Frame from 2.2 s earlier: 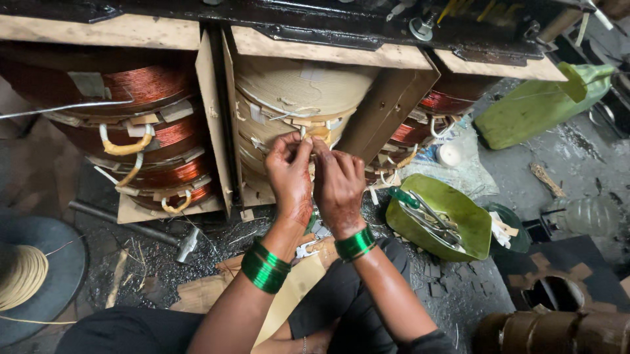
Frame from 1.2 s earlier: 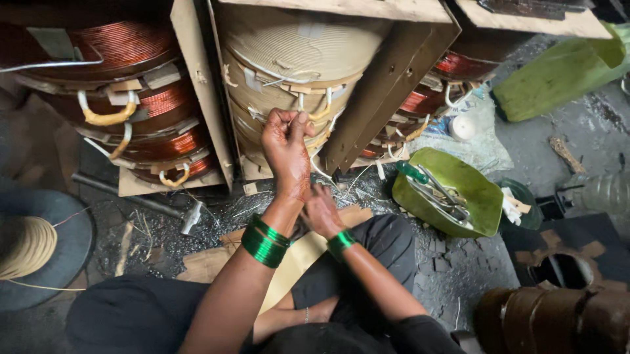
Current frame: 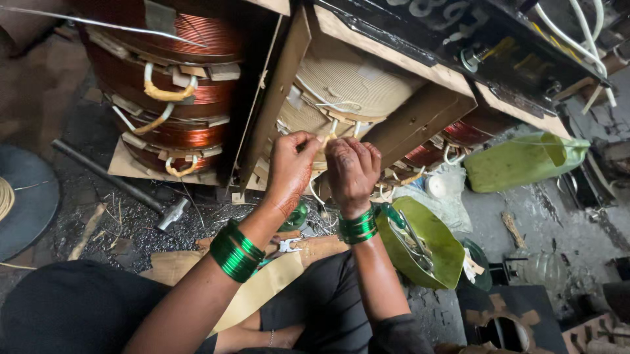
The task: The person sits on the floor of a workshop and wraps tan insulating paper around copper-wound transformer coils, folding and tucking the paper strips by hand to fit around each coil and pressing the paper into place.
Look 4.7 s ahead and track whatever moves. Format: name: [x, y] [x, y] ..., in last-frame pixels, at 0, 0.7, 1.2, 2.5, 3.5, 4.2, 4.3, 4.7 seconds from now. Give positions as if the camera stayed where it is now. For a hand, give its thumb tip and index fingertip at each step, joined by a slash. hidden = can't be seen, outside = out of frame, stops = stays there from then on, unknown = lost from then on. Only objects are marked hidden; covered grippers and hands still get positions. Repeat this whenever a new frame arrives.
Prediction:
long tan paper strip: [261, 287] [261, 287] [261, 287] [261, 287] [197, 318] [323, 257] [327, 265] [324, 277]
twisted tan paper wrap: [332, 141] [342, 138] [348, 138] hidden hidden hidden hidden hidden
left hand: [321, 138]/[322, 145] [332, 144]/[339, 132] [337, 140]/[340, 134] [326, 140]/[319, 137] [75, 351]/[73, 335] [301, 254]/[297, 252] [307, 256]/[304, 254] [314, 262]/[304, 266]
right hand: [328, 148]/[333, 145] [346, 146]/[344, 133] [353, 148]/[358, 136] [289, 162]/[302, 151] [204, 317]/[190, 289] [362, 240]/[366, 229] [365, 254]/[367, 243] [371, 278]/[368, 276]

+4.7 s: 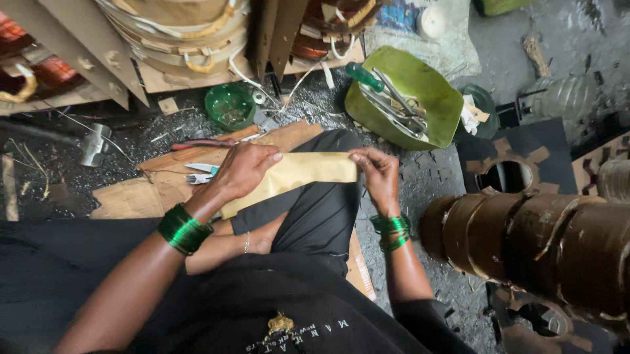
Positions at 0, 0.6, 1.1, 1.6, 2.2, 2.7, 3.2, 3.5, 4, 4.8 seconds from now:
long tan paper strip: [293, 171] [221, 175] stops
short folded tan paper strip: hidden [332, 168] [337, 175] [342, 177] [360, 186] [204, 184] [158, 187] [179, 172] [257, 156] [330, 135]
left hand: [278, 157]/[270, 163] [303, 169]/[304, 152] [314, 164]/[326, 163] [321, 163]/[328, 170] [335, 189]/[339, 185] [186, 217]/[187, 199] [147, 232]/[166, 199] [171, 193]/[179, 178] [257, 118]/[262, 108] [333, 100]/[334, 85]
right hand: [354, 157]/[351, 156] [369, 167]/[364, 167] [371, 187]/[369, 182] [366, 188]/[367, 181] [351, 153]/[361, 133] [269, 137]/[273, 111] [232, 131]/[235, 102] [241, 122]/[231, 97] [297, 133]/[306, 105] [340, 108]/[336, 98]

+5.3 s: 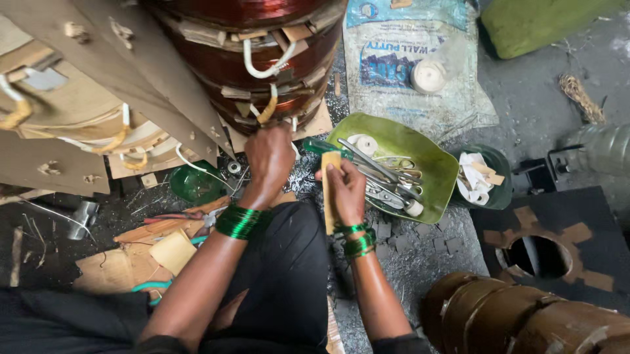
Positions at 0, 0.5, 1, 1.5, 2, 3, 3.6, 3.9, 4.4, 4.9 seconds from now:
short folded tan paper strip: [331, 192] [289, 169] [308, 159] [298, 149] [302, 149] [285, 128] [294, 135] [293, 138] [291, 136] [283, 141]
left hand: [284, 133]/[286, 135] [273, 139]/[272, 132] [285, 129]/[280, 129] [281, 140]/[278, 137] [289, 147]/[283, 135] [294, 134]/[286, 129] [290, 149]/[285, 136] [289, 144]/[289, 140] [279, 125]/[286, 122] [286, 145]/[298, 159]
right hand: [330, 166]/[325, 164] [286, 143]/[278, 141] [298, 137]/[290, 141] [295, 137]/[294, 139] [296, 137]/[296, 139] [302, 123]/[296, 123] [298, 140]/[295, 132] [298, 137]/[293, 132] [307, 135]/[297, 135] [301, 136]/[296, 135]

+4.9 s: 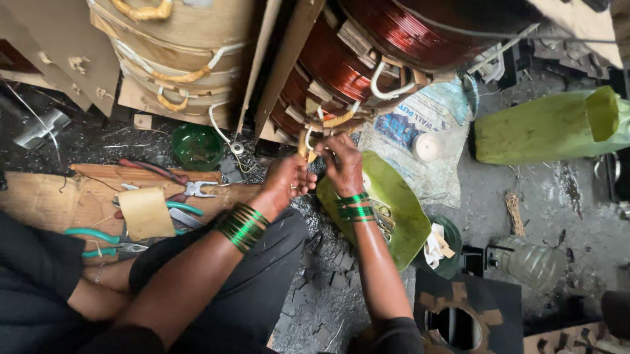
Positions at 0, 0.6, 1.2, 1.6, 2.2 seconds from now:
short folded tan paper strip: [305, 148] [310, 152] [313, 170] [306, 127] [319, 134]
left hand: [305, 152]/[311, 169] [313, 158]/[307, 151] [319, 154]/[323, 159] [315, 143]/[314, 140] [309, 147]/[306, 135]
right hand: [324, 151]/[322, 148] [320, 148]/[318, 140] [329, 161]/[319, 145] [323, 146]/[326, 141] [310, 149]/[312, 140]

